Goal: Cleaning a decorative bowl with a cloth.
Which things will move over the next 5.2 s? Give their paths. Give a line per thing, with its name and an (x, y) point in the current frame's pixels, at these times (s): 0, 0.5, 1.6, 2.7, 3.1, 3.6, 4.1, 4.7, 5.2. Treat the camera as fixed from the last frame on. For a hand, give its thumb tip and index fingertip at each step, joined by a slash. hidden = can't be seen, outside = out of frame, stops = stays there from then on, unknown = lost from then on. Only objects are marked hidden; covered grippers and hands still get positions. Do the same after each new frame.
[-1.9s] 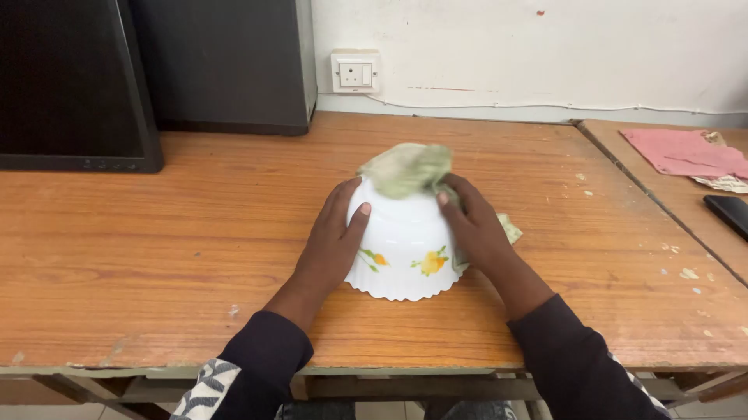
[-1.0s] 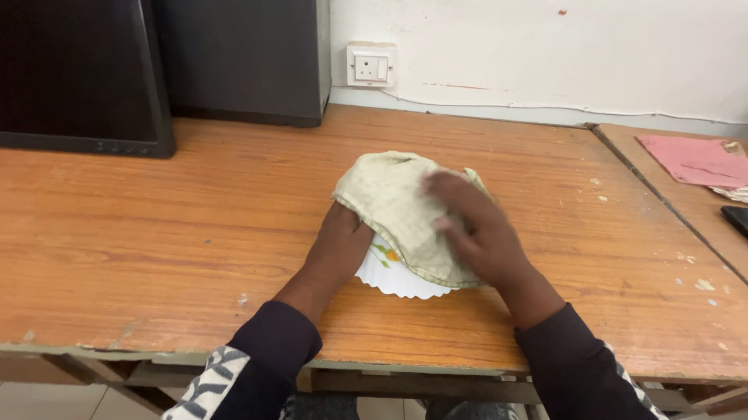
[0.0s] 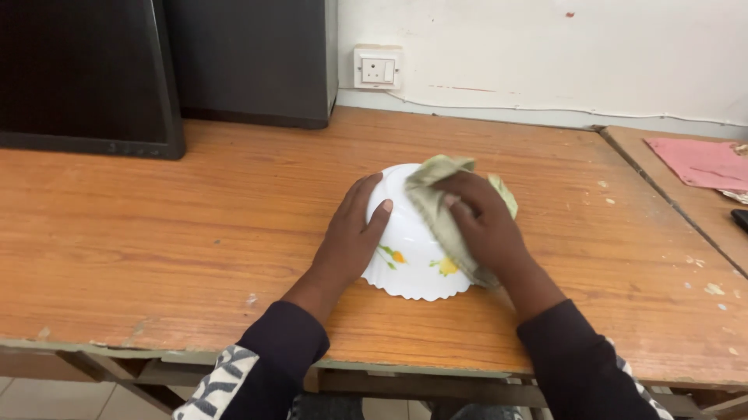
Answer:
white floral bowl: (418, 233) (417, 234) (414, 234) (405, 227) (411, 236) stops
green checked cloth: (456, 210) (455, 204) (452, 197) (431, 202) (456, 190) (446, 214) (442, 215) (499, 188) (446, 232)
right hand: (454, 201)/(443, 185) (452, 193)/(443, 178) (473, 193)/(469, 187) (435, 222)/(446, 177) (467, 186)/(468, 180) (446, 210)/(440, 173) (456, 192)/(465, 189) (546, 184)/(525, 123) (452, 211)/(452, 183)

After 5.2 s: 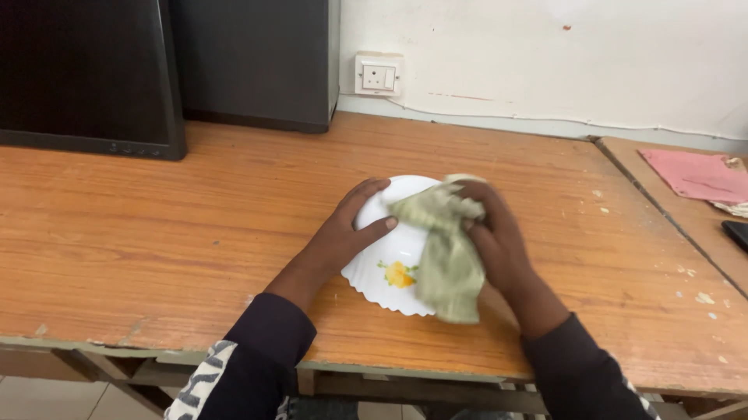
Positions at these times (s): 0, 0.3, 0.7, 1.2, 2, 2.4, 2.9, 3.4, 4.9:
green checked cloth: (449, 241) (447, 233) (435, 233) (421, 228) (481, 242) (450, 223) (433, 210) (440, 211) (474, 224)
right hand: (454, 221)/(456, 193) (447, 205)/(451, 188) (413, 244)/(410, 217) (414, 249)/(409, 222) (470, 204)/(466, 198) (439, 223)/(441, 199) (419, 245)/(415, 221) (430, 239)/(424, 217) (463, 208)/(458, 201)

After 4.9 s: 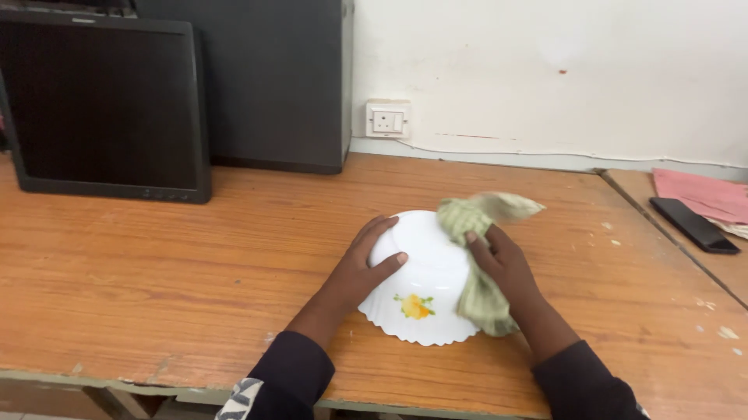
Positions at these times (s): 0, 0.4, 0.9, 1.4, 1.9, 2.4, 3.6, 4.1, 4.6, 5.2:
white floral bowl: (422, 276) (420, 275) (420, 279) (428, 277) (422, 275) (421, 270) (430, 263) stops
green checked cloth: (482, 251) (452, 245) (469, 266) (452, 261) (451, 268) (442, 266) (397, 251) (422, 247) (400, 243) (418, 243)
left hand: (405, 256)/(397, 221) (403, 256)/(397, 220) (403, 258)/(395, 223) (408, 257)/(391, 211) (447, 298)/(436, 246) (457, 306)/(457, 258) (418, 252)/(389, 213) (421, 258)/(391, 229) (394, 264)/(402, 233) (455, 309)/(454, 277)
right hand: (471, 236)/(466, 228) (442, 264)/(444, 239) (460, 245)/(456, 232) (470, 241)/(502, 192) (510, 223)/(460, 214) (487, 228)/(453, 215) (475, 229)/(462, 213) stops

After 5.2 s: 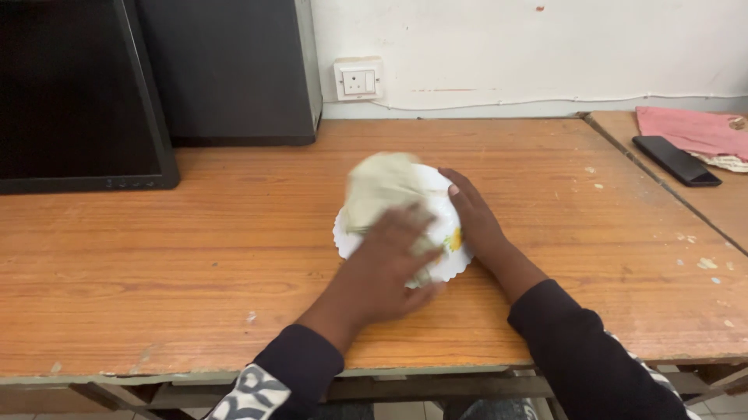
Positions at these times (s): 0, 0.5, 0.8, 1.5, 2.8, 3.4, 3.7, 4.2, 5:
white floral bowl: (404, 228) (404, 224) (407, 220) (405, 220) (409, 214) (406, 217) (400, 217) (403, 216) (387, 221)
green checked cloth: (388, 208) (391, 196) (328, 209) (383, 198) (364, 193) (370, 176) (430, 201) (381, 166) (351, 200)
left hand: (432, 271)/(428, 238) (428, 259)/(426, 213) (374, 211)/(352, 187) (423, 251)/(416, 202) (403, 231)/(375, 184) (396, 225)/(380, 183) (425, 266)/(434, 224) (405, 241)/(396, 192) (401, 232)/(377, 193)
right hand: (453, 187)/(440, 173) (455, 186)/(443, 170) (453, 187)/(442, 171) (453, 186)/(440, 168) (480, 168)/(448, 169) (475, 171)/(448, 173) (475, 182)/(449, 190) (482, 170)/(454, 173) (429, 203)/(433, 175)

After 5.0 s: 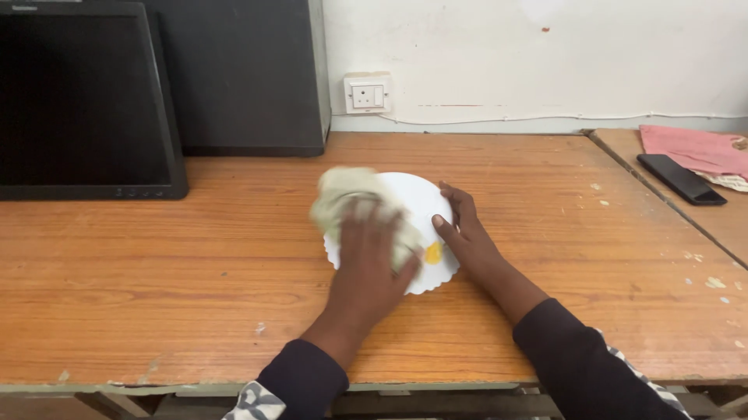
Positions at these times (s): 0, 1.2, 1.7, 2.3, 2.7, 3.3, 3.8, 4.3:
green checked cloth: (362, 212) (382, 179) (401, 175) (406, 194) (411, 184) (406, 191) (409, 212) (417, 200)
left hand: (410, 245)/(388, 206) (403, 187)/(388, 161) (404, 192)/(400, 163) (414, 209)/(412, 184) (432, 158)/(416, 182) (412, 229)/(438, 215) (403, 221)/(406, 202) (413, 201)/(418, 194)
right hand: (437, 217)/(442, 189) (424, 236)/(447, 184) (421, 257)/(440, 187) (419, 255)/(439, 184) (419, 256)/(438, 183) (420, 255)/(440, 186) (420, 253)/(441, 185) (427, 256)/(440, 189)

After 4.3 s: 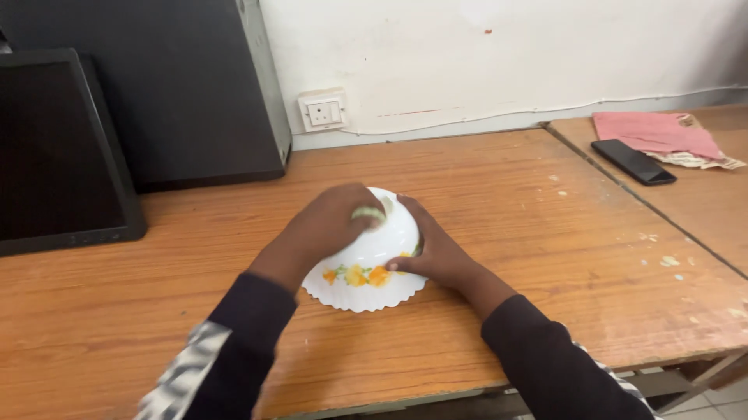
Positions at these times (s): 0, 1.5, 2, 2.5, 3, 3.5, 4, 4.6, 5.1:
white floral bowl: (365, 249) (363, 243) (362, 243) (363, 243) (360, 245) (361, 245) (359, 244) (348, 242) (379, 250)
green checked cloth: (369, 212) (335, 260) (290, 241) (342, 236) (377, 246) (343, 246) (351, 264) (336, 246) (331, 246)
left hand: (365, 214)/(370, 206) (347, 274)/(340, 251) (291, 229)/(281, 220) (363, 255)/(358, 206) (378, 282)/(392, 252) (351, 281)/(349, 246) (356, 284)/(343, 257) (350, 280)/(345, 244) (345, 275)/(334, 245)
right hand: (385, 268)/(394, 197) (385, 262)/(396, 193) (385, 264)/(398, 192) (388, 264)/(398, 193) (389, 263)/(399, 196) (388, 265)/(399, 195) (386, 261)/(406, 197) (378, 238)/(383, 198) (396, 221)/(404, 196)

